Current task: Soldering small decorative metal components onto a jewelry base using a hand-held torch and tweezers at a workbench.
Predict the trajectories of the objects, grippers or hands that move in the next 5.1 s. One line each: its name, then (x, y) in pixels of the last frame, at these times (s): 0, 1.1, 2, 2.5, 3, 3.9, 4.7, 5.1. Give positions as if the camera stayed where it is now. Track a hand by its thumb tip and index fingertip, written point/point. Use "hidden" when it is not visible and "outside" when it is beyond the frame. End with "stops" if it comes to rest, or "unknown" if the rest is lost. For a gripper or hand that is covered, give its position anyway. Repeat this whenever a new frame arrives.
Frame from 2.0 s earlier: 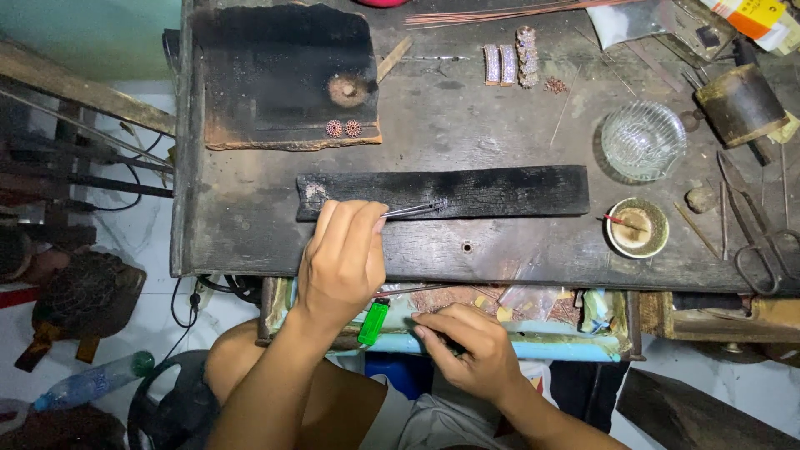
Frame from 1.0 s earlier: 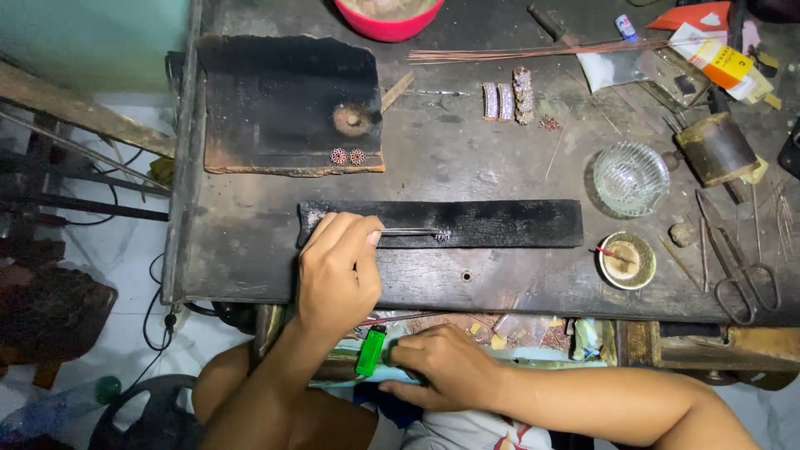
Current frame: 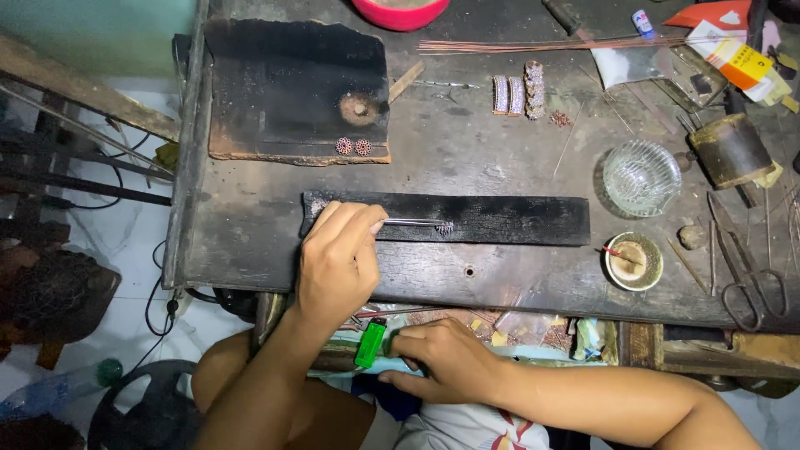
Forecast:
metal tweezers: (400, 222) (402, 216) (399, 234) (388, 262) (385, 266) (412, 307) (419, 305) (420, 305)
round ribbed glass dish: (641, 177) (641, 177) (641, 177) (641, 177) (651, 182) (481, 282) stops
left hand: (357, 223)/(382, 225) (359, 215)/(385, 216) (373, 241)/(378, 240) (374, 277)/(369, 274) (383, 273)/(379, 270) (413, 309)/(408, 302) (422, 315)/(417, 302) (422, 314)/(420, 302)
right hand: (383, 378)/(413, 365) (383, 375)/(411, 364) (383, 377)/(410, 363) (428, 373)/(426, 355) (614, 207)/(690, 143) (464, 319)/(516, 242) (461, 321)/(516, 255) (460, 320)/(517, 254)

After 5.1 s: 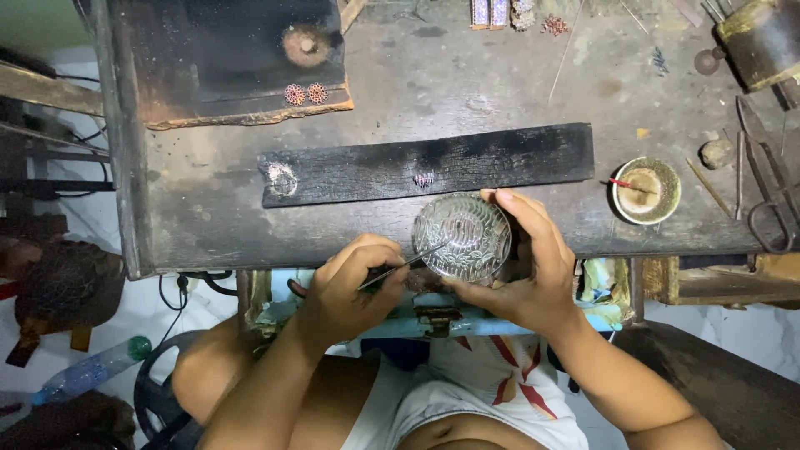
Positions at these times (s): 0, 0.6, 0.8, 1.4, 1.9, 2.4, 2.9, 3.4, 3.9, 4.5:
metal tweezers: (400, 267) (359, 218) (368, 215) (372, 210) (365, 212) (362, 204) (433, 258) (434, 258) (434, 257) (365, 209)
round ribbed glass dish: (461, 238) (490, 233) (509, 230) (505, 229) (505, 230) (505, 231) (499, 235) stops
left hand: (402, 277)/(400, 263) (358, 213)/(358, 215) (366, 212)/(366, 210) (364, 206)/(367, 206) (361, 205)/(362, 208) (360, 201)/(362, 204) (440, 274)/(436, 253) (441, 273)/(439, 253) (438, 272)/(438, 253) (363, 203)/(364, 208)
right hand: (446, 277)/(503, 198) (470, 275)/(539, 195) (480, 274)/(563, 201) (478, 269)/(551, 204) (478, 270)/(551, 205) (477, 272)/(550, 205) (476, 276)/(549, 212) stops

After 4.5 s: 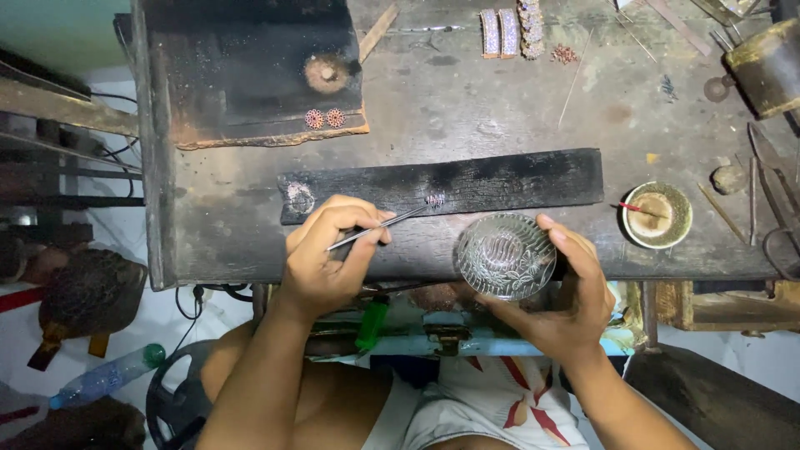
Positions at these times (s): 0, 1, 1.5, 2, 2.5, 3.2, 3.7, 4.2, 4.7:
metal tweezers: (376, 228) (379, 225) (374, 233) (411, 267) (440, 310) stops
round ribbed glass dish: (505, 256) (506, 256) (506, 256) (534, 254) (671, 124) (651, 130) stops
green lighter: (371, 325) (371, 325) (371, 325) (371, 325) (371, 325) (371, 325) (365, 313) (416, 301) (431, 276)
hand-held gas torch: hidden hidden hidden hidden hidden (80, 428) (444, 354) (482, 350) (467, 363)
left hand: (374, 225)/(374, 230) (374, 225)/(378, 225) (375, 230)/(373, 232) (397, 282)/(386, 269) (137, 195)/(150, 190) (205, 441)/(203, 436) (386, 325)/(371, 315) (427, 307)/(440, 327) (424, 284)/(445, 322)
right hand: (484, 298)/(553, 237) (482, 296)/(553, 237) (482, 299)/(554, 237) (501, 308)/(595, 235) (637, 172)/(768, 87) (465, 435)/(437, 379) (451, 418)/(430, 392) (469, 436)/(499, 386) (450, 444)/(478, 409)

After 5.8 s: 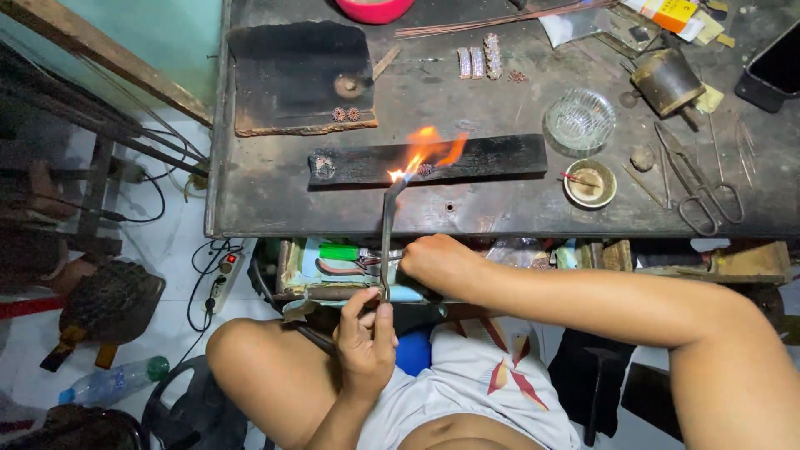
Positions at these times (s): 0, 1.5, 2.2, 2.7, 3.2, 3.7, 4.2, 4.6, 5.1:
metal tweezers: (398, 255) (500, 209) (470, 176) stops
right hand: (422, 269)/(424, 276) (518, 214)/(518, 197) (493, 182)/(489, 181) (488, 180)/(484, 178) (487, 179)/(483, 179) (488, 180)/(484, 177) (493, 181)/(490, 180) (488, 181)/(485, 179) (486, 181)/(483, 178)

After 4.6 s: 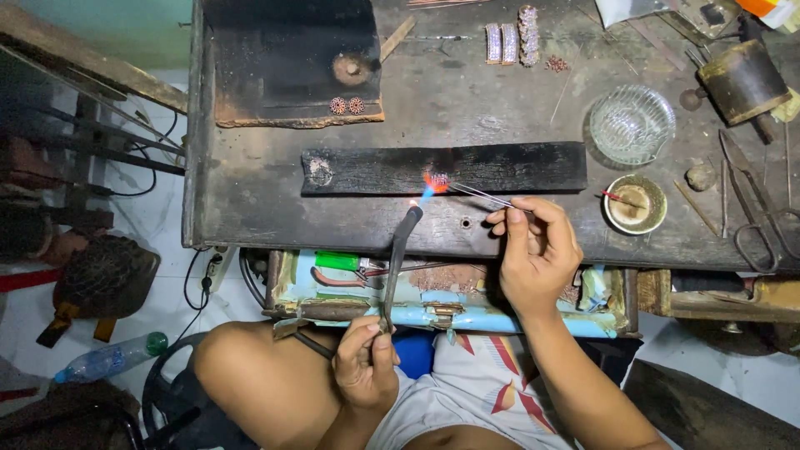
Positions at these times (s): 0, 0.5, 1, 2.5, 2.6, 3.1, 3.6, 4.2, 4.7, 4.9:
left hand: (381, 338)/(376, 331) (381, 336)/(377, 329) (386, 335)/(379, 325) (382, 335)/(378, 326) (381, 334)/(379, 324) (384, 331)/(376, 324) (381, 329)/(374, 319) stops

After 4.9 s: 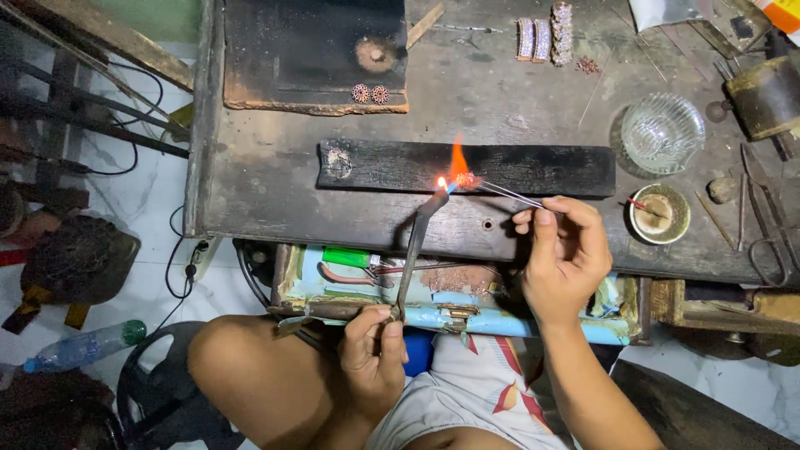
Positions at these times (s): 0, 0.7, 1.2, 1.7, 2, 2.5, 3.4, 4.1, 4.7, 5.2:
metal tweezers: (522, 199) (515, 197) (518, 212) (516, 214) (523, 226) (476, 274) (413, 168) (420, 160) stops
hand-held gas torch: (406, 274) (407, 272) (258, 268) (149, 65) hidden hidden hidden hidden hidden hidden
left hand: (393, 329)/(387, 315) (392, 324)/(389, 309) (243, 304)/(265, 314) (102, 83)/(113, 66) (170, 102)/(173, 92) (339, 270)/(356, 282) (383, 163)/(397, 167) (398, 161)/(413, 158) (392, 160)/(409, 157) (383, 157)/(397, 158)
right hand: (548, 210)/(547, 208) (543, 211)/(543, 210) (547, 221)/(547, 220) (546, 222)/(549, 224) (530, 227)/(536, 230) (491, 296)/(497, 292) (451, 274)/(456, 278) stops

